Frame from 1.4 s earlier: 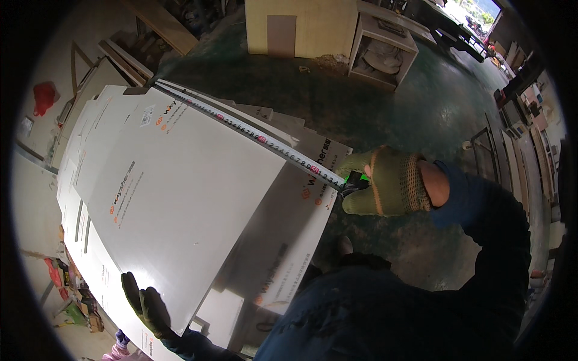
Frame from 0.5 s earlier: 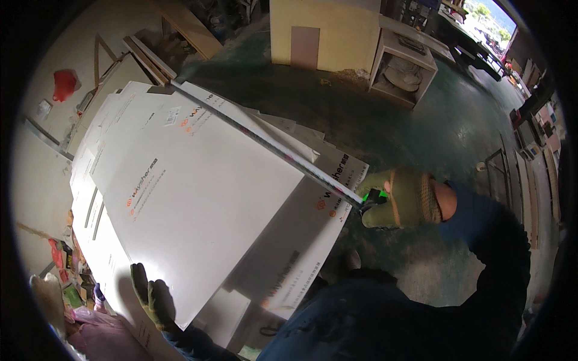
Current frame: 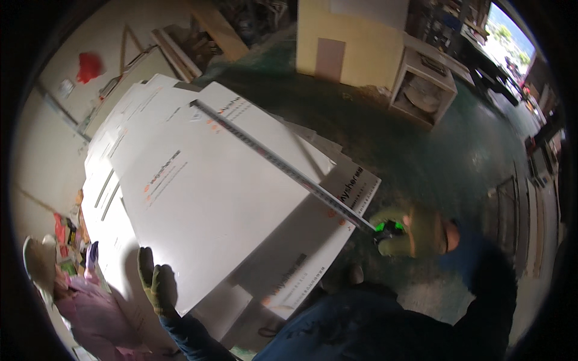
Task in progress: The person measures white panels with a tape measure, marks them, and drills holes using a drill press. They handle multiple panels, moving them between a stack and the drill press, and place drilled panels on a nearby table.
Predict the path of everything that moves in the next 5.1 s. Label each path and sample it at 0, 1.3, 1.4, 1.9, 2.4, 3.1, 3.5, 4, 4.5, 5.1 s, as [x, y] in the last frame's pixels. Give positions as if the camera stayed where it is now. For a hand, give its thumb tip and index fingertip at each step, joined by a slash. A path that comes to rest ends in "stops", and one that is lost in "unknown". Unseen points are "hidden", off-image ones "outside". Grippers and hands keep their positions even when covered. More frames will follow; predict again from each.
green and black tape measure: [388, 229] [460, 235] [457, 232] [507, 176] [507, 144] [490, 98] [474, 94] [454, 80] stops
left hand: [163, 270]/[158, 261] [333, 233]/[312, 211] [371, 233]/[364, 213] [451, 203]/[442, 203] [460, 162]/[460, 162] [473, 116]/[466, 107] [462, 98]/[457, 92] [456, 96]/[449, 90] [452, 90]/[448, 88] [473, 100]/[477, 102]
right hand: [382, 254]/[371, 225] [452, 224]/[436, 223] [444, 227]/[432, 221] [451, 220]/[450, 187] [473, 175]/[473, 150] [472, 120]/[470, 120] [459, 111]/[461, 111] [442, 92]/[443, 92] [448, 108]/[450, 106] [453, 198]/[449, 204]

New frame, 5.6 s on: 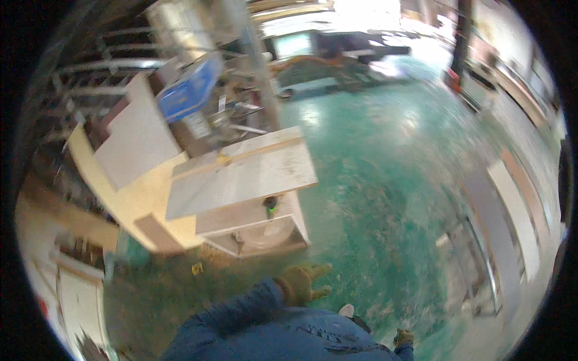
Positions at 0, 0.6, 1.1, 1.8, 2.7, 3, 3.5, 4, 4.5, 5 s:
left hand: [323, 290]/[324, 266] [183, 157]/[189, 159] [194, 113]/[200, 118] [192, 110]/[196, 117] [170, 226]/[173, 228] [195, 237]/[200, 238] [201, 255]/[209, 254] [139, 301]/[147, 285] outside unknown
right hand: [395, 333]/[396, 332] [370, 278]/[374, 277] [355, 293]/[362, 293] [347, 301]/[355, 299] [342, 290]/[352, 287] [340, 272]/[349, 269] [337, 273]/[344, 268] [328, 252]/[332, 247] [305, 272]/[305, 268] [246, 344]/[242, 337]

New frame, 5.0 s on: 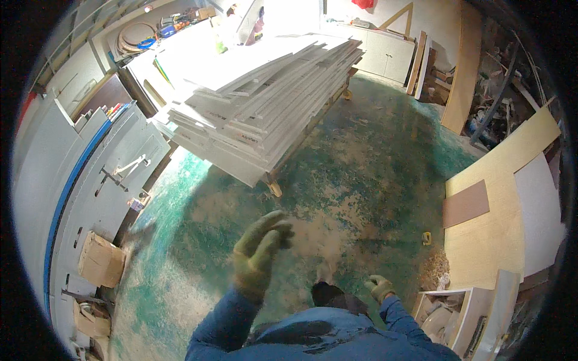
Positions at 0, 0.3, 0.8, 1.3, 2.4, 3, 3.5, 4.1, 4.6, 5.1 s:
white panel with printed logos: [230, 65] [230, 65] [230, 65] [230, 65] [228, 65] [228, 64] [222, 56] [229, 49] [278, 74] [344, 178]
left hand: [271, 230]/[277, 214] [214, 171]/[216, 165] [172, 111]/[168, 112] [189, 81]/[185, 82] [190, 91]/[194, 88] [188, 87]/[192, 87] [185, 88]/[182, 76] [175, 83]/[183, 79] [227, 96]/[234, 90] [267, 104]/[298, 119]
right hand: [365, 284]/[370, 278] [326, 229]/[331, 223] [272, 140]/[275, 131] [217, 111]/[246, 94] [250, 102]/[273, 87] [249, 104]/[275, 87] [246, 75]/[270, 70] [297, 80]/[298, 81] [371, 143]/[366, 120] [354, 307]/[362, 297]

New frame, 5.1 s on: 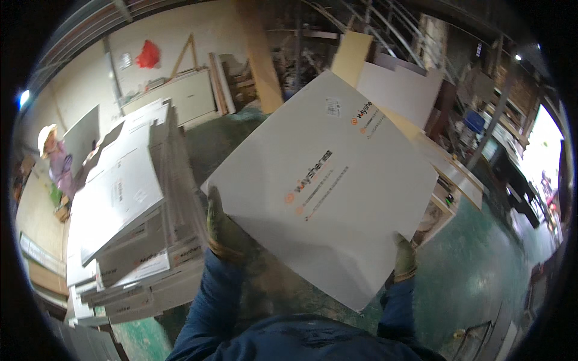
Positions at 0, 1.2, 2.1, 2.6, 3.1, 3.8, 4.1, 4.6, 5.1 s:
white panel with printed logos: [330, 185] [293, 241] [345, 212] [294, 229] [161, 228] [115, 224] [112, 229] [100, 218] [201, 271]
left hand: [215, 196]/[249, 185] [221, 179]/[244, 183] [234, 215]/[249, 211] [204, 283]/[214, 263] [92, 248]/[100, 235] [82, 227]/[88, 229] [89, 228]/[94, 230] [66, 224]/[70, 218] [119, 277]/[149, 274]
right hand: [397, 233]/[390, 228] [394, 319]/[401, 313] [402, 251]/[407, 247] [387, 243]/[375, 242] [286, 238]/[276, 234] [181, 245]/[183, 236] [165, 252]/[172, 247] [176, 262]/[181, 253] [351, 310]/[348, 298]

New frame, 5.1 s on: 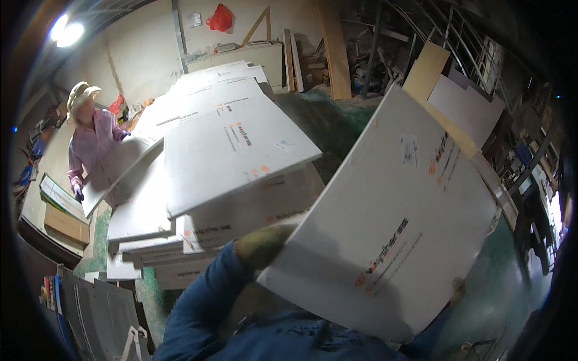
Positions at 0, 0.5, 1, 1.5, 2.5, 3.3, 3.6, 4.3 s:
white panel with printed logos: [393, 226] [451, 272] [476, 262] [484, 226] [462, 229] [490, 222] [492, 214] [492, 213]
left hand: [282, 233]/[311, 231] [395, 250]/[397, 254] [440, 231]/[438, 225] [465, 204]/[462, 204] [449, 191]/[443, 193] [474, 207]/[467, 207] [482, 198]/[474, 200] [480, 198]/[470, 200]
right hand: [461, 270]/[456, 262] [475, 326]/[473, 318] [484, 315]/[483, 312] [487, 266]/[485, 272] [502, 205]/[504, 204] [502, 255]/[499, 261] [503, 250]/[500, 256] [504, 247]/[501, 252]

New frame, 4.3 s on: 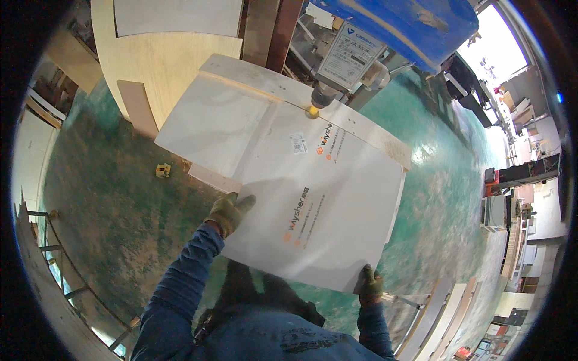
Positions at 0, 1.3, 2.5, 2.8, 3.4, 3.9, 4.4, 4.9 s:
metal drill press feed lever: [402, 68] [402, 68] [405, 78] [403, 78] [386, 102] [379, 107] [371, 105] [379, 82]
left hand: [254, 199]/[239, 198] [300, 183]/[290, 146] [300, 179]/[291, 144] stops
right hand: [367, 266]/[363, 270] [365, 267]/[359, 276] [444, 64]/[448, 63] [459, 75]/[447, 76] [389, 114]/[379, 121] [371, 125]/[372, 126] [359, 116]/[363, 114] [394, 231]/[399, 227]

